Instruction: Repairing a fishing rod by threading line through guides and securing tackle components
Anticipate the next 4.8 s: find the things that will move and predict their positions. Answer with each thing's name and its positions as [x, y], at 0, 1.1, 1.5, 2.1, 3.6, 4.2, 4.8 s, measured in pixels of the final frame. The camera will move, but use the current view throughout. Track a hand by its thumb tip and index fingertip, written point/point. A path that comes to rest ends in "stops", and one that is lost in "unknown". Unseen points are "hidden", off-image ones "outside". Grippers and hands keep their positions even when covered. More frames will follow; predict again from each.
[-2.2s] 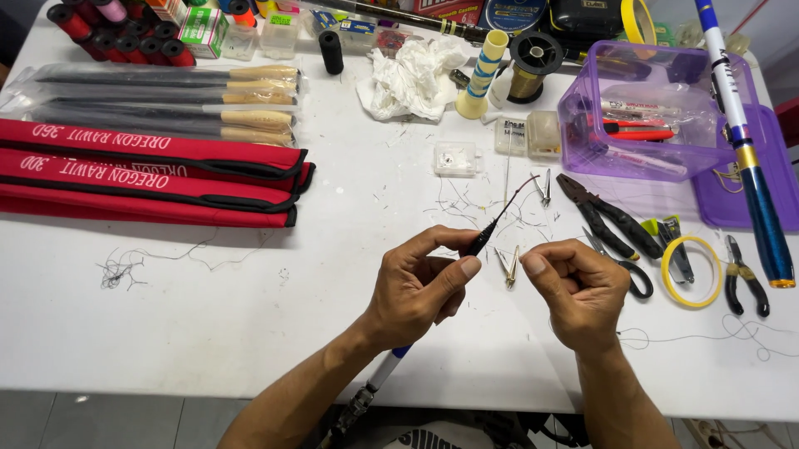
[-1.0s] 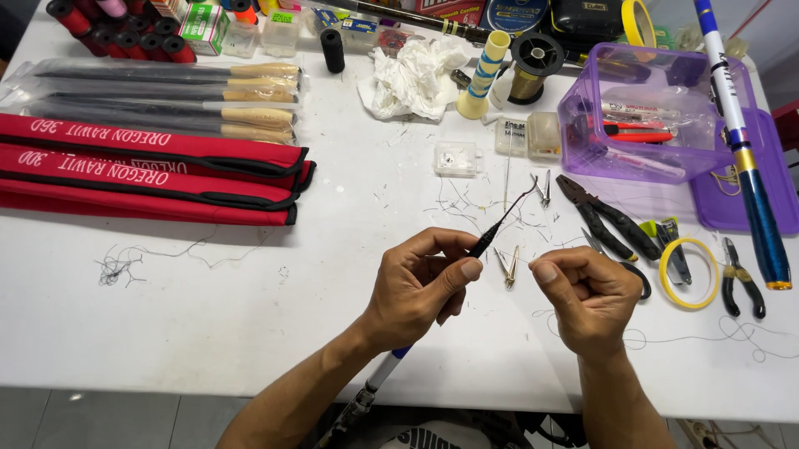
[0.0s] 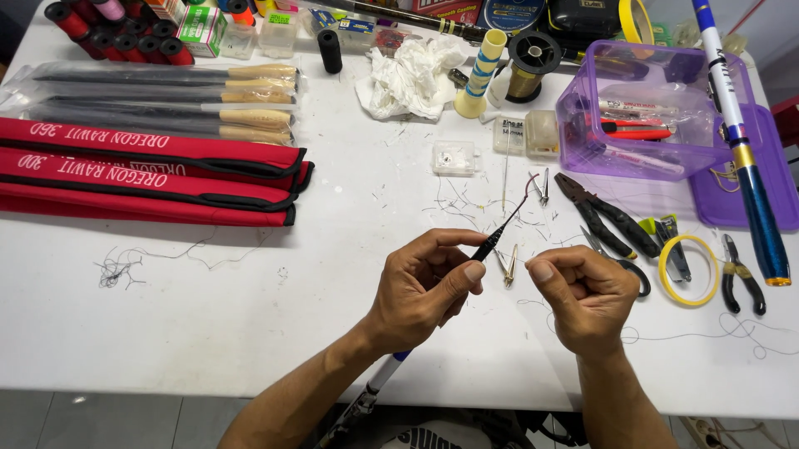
long thin black thread: [680, 337] [680, 335] [683, 336] [683, 336] [680, 336] [685, 360] [682, 374]
left hand: [477, 267]/[488, 238] [475, 268]/[483, 249] [480, 274]/[491, 258] [472, 262]/[489, 257] [477, 265]/[499, 257] [489, 266]/[508, 279] [489, 258]/[493, 283]
right hand: [537, 263]/[533, 263] [533, 263]/[530, 263] [533, 263]/[532, 263] [537, 262]/[534, 262] [536, 265]/[533, 265] [526, 267]/[526, 269] [521, 273]/[518, 271]

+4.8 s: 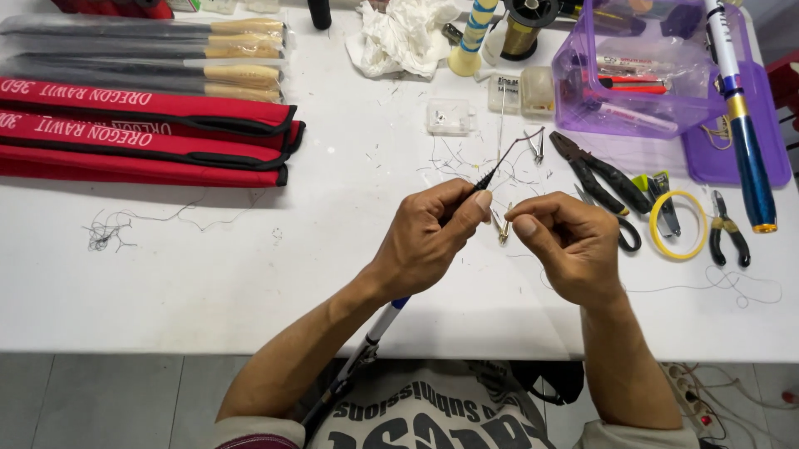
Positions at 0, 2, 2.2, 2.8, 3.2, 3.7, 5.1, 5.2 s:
blue and white telescopic fishing rod: [391, 313] [393, 295] [389, 295] [391, 300] [401, 298] [368, 290] [284, 188] [283, 185]
long thin black thread: [674, 288] [712, 258] stops
left hand: [486, 196]/[490, 223] [466, 175]/[473, 203] [465, 176]/[473, 203] [469, 180]/[477, 206] [484, 180]/[480, 213] [487, 186]/[487, 216] [489, 133]/[459, 151] [488, 132]/[457, 152]

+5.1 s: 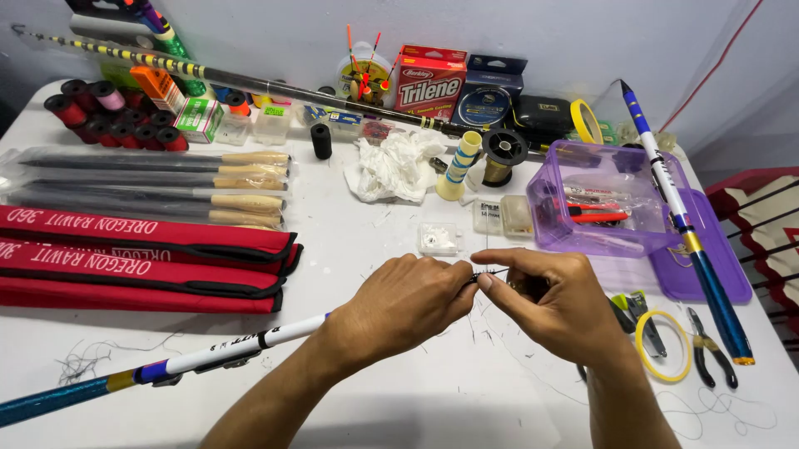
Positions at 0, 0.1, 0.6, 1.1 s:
left hand: [477, 282]/[450, 293] [476, 280]/[448, 292] [465, 279]/[441, 283] [459, 272]/[434, 278]
right hand: [487, 282]/[474, 262] [484, 280]/[472, 266] [480, 275]/[476, 267] [533, 277]/[532, 245]

